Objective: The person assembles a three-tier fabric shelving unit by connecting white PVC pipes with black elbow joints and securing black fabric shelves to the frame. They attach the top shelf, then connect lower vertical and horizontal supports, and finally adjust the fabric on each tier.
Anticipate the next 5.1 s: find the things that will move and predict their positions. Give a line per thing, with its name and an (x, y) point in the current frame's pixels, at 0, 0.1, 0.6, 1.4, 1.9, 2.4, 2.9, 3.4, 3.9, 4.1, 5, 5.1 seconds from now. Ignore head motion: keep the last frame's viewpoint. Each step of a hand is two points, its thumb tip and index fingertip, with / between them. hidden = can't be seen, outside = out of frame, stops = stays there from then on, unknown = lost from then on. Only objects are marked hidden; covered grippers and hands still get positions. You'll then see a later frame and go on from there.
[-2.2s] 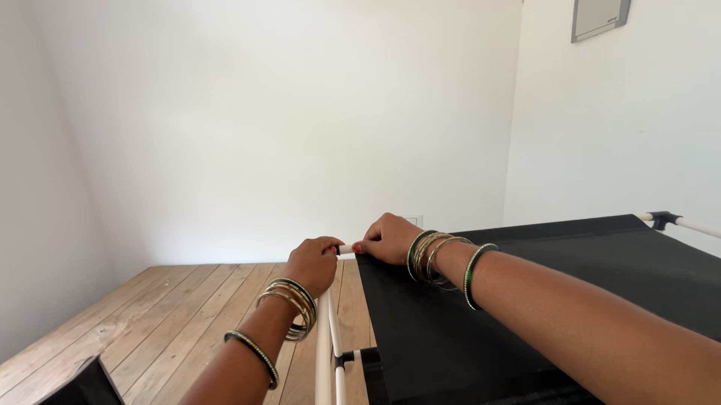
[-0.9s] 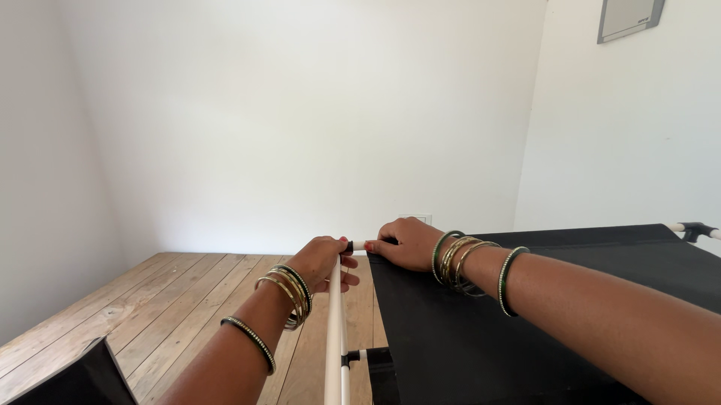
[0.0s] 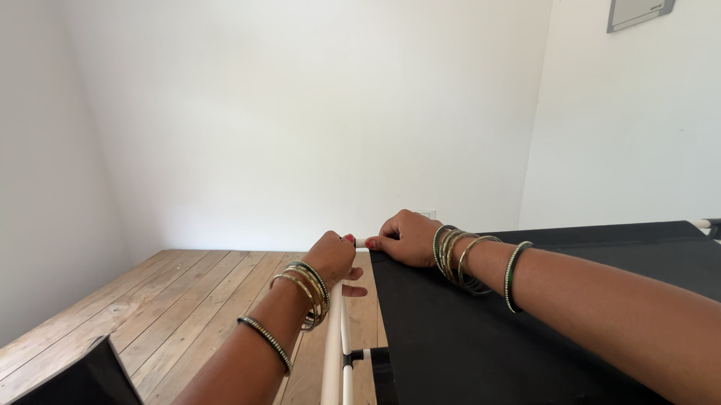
pipe rack with black fabric shelves: (513, 332) (511, 331) (516, 331) (516, 330) (507, 328) (512, 339) (522, 358) (539, 372) (547, 387) (538, 378) (542, 396) (539, 398)
left hand: (352, 237)/(355, 247) (352, 239)/(354, 248) (355, 239)/(358, 259) (360, 239)/(361, 254) (336, 229)/(349, 253) (371, 261)/(340, 256) (383, 292)/(359, 270) (374, 292)/(360, 270) (443, 311)/(398, 285) (521, 323)/(472, 281) outside outside
right hand: (366, 244)/(383, 255) (367, 244)/(379, 252) (367, 247)/(390, 255) (365, 244)/(390, 261) (367, 238)/(381, 244) (404, 230)/(415, 223) (487, 237)/(497, 238) (588, 248)/(592, 253) (621, 261)/(617, 268) (641, 271)/(625, 272) outside/(712, 323) outside/(714, 323)

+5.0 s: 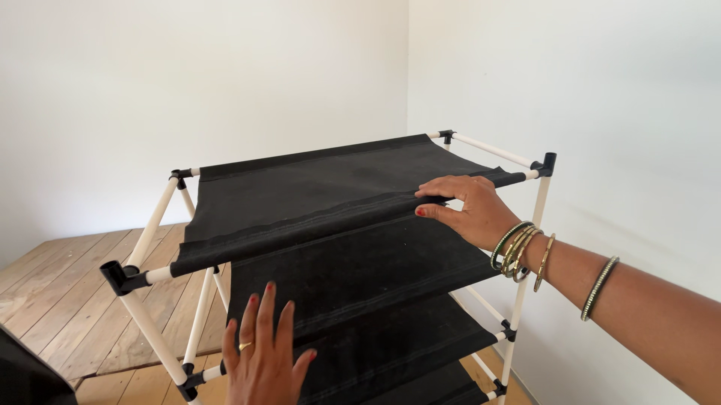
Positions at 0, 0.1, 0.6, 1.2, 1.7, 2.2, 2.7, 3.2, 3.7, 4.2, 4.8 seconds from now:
pipe rack with black fabric shelves: (355, 276) (354, 278) (357, 276) (361, 279) (366, 285) (385, 309) stops
left hand: (312, 357)/(289, 305) (300, 367)/(280, 320) (265, 346)/(283, 312) (265, 333)/(284, 301) (289, 323)/(289, 302) (312, 332)/(308, 314) (328, 364)/(323, 345) (336, 404)/(332, 385) outside outside outside
right hand: (418, 214)/(420, 200) (419, 215)/(421, 200) (421, 208)/(422, 197) (422, 209)/(425, 197) (429, 208)/(428, 191) (441, 246)/(444, 220) (446, 304)/(446, 278) (440, 353)/(437, 328) (419, 392)/(415, 367) outside outside

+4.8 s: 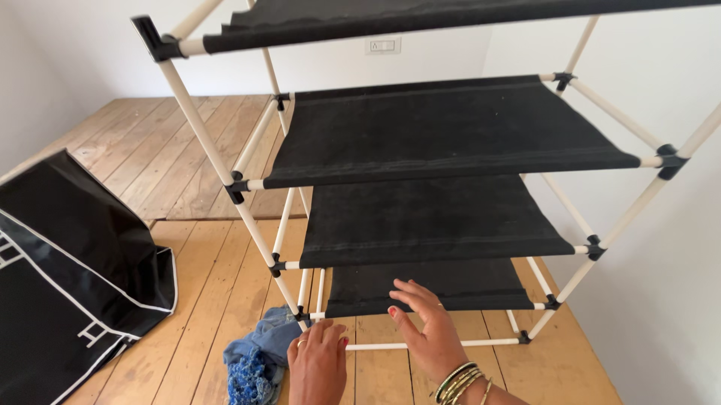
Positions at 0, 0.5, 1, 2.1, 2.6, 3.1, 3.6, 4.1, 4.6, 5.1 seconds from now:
pipe rack with black fabric shelves: (428, 186) (428, 186) (428, 186) (405, 227) (402, 235) (401, 240) (402, 241) (406, 240) (407, 238) (412, 236)
left hand: (342, 343)/(341, 327) (331, 344)/(332, 333) (328, 333)/(328, 324) (319, 303)/(317, 303) (320, 307)/(321, 306) stops
right hand: (391, 312)/(390, 296) (378, 324)/(379, 311) (375, 323)/(376, 314) (353, 301)/(352, 307) (353, 305)/(350, 311) (356, 306)/(350, 312) (353, 302)/(348, 308) stops

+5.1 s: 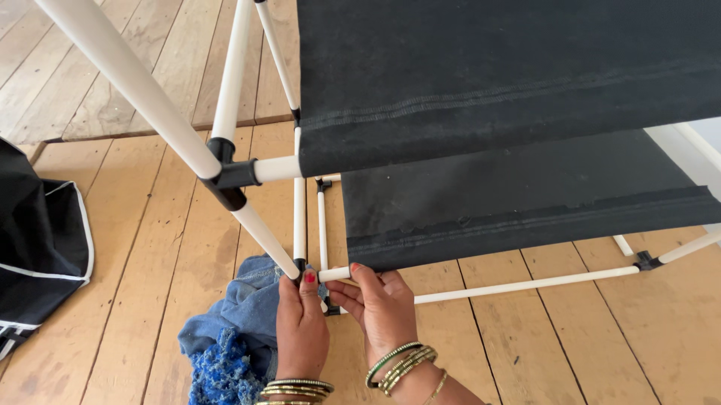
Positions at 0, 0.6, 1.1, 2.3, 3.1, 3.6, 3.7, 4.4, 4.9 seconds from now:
pipe rack with black fabric shelves: (484, 124) (483, 128) (493, 121) (481, 129) (476, 138) (481, 165) (481, 168) (466, 168) (488, 167)
long white PVC pipe: (488, 290) (488, 290) (488, 290) (488, 290) (488, 290) (499, 299) (499, 298) (507, 287) (510, 288)
left hand: (309, 274)/(314, 276) (314, 274)/(318, 274) (315, 274)/(319, 274) (315, 274)/(317, 270) (317, 334)/(305, 309) (335, 320)/(329, 310) (334, 320)/(329, 312) (334, 311)/(329, 302) (334, 313)/(330, 301)
right hand: (360, 264)/(352, 268) (348, 265)/(347, 268) (353, 284)/(347, 298) (340, 284)/(353, 273) (378, 342)/(371, 321) (362, 327)/(365, 313) (362, 323)/(365, 313) stops

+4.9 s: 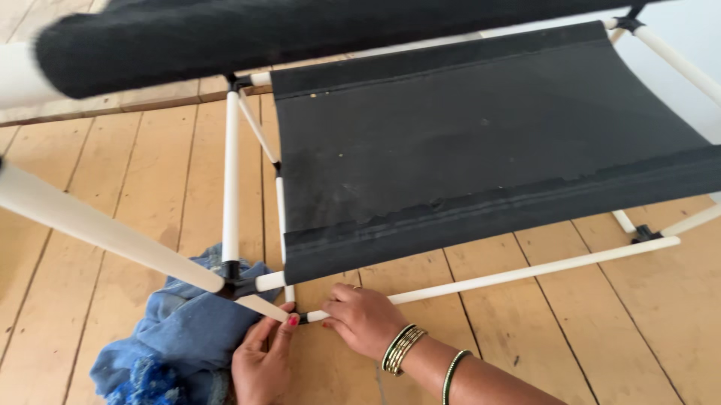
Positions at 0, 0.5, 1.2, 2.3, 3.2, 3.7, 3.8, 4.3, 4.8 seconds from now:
pipe rack with black fabric shelves: (462, 146) (448, 156) (432, 148) (432, 148) (432, 148) (452, 137) (451, 137) (453, 140) (457, 142)
long white PVC pipe: (490, 280) (478, 287) (483, 282) (476, 305) (501, 291) (497, 293) (500, 292) (508, 286) (511, 281)
left hand: (293, 319)/(290, 306) (294, 320)/(277, 316) (362, 321)/(333, 311) (510, 288)/(498, 287) (615, 269)/(607, 256) (628, 266)/(621, 254) (628, 264)/(626, 253) (619, 264)/(624, 252) (619, 258)/(616, 247)
right hand: (328, 325)/(328, 314) (348, 321)/(344, 310) (401, 298)/(394, 287) (562, 288)/(557, 275) (654, 258)/(670, 243) (635, 234)/(640, 239) (638, 234)/(641, 238) (648, 233)/(645, 235) (646, 237)/(642, 236)

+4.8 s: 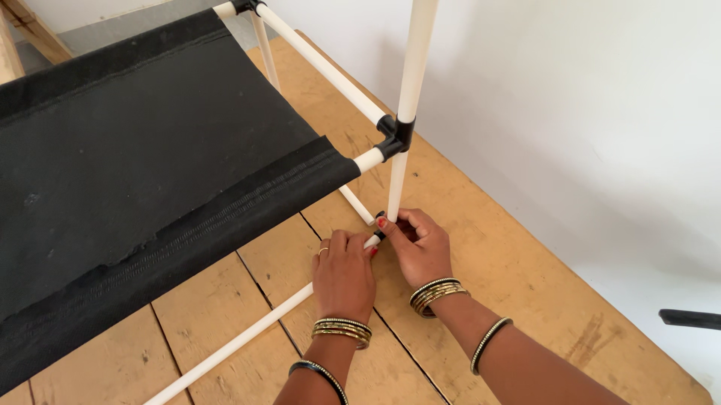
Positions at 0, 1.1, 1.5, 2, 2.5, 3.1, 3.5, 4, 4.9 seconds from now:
long white PVC pipe: (259, 326) (266, 316) (266, 317) (254, 320) (255, 314) (268, 305) (278, 301) (269, 305) (269, 305)
short white PVC pipe: (351, 199) (351, 199) (351, 199) (351, 199) (351, 199) (351, 199) (351, 199) (311, 148) (325, 160)
left hand: (369, 251)/(367, 239) (364, 249)/(363, 245) (364, 251)/(362, 245) (363, 246)/(351, 245) (360, 245)/(353, 243) (361, 243)/(354, 243) (362, 250)/(354, 242) (363, 207)/(346, 210) (364, 205)/(350, 216)

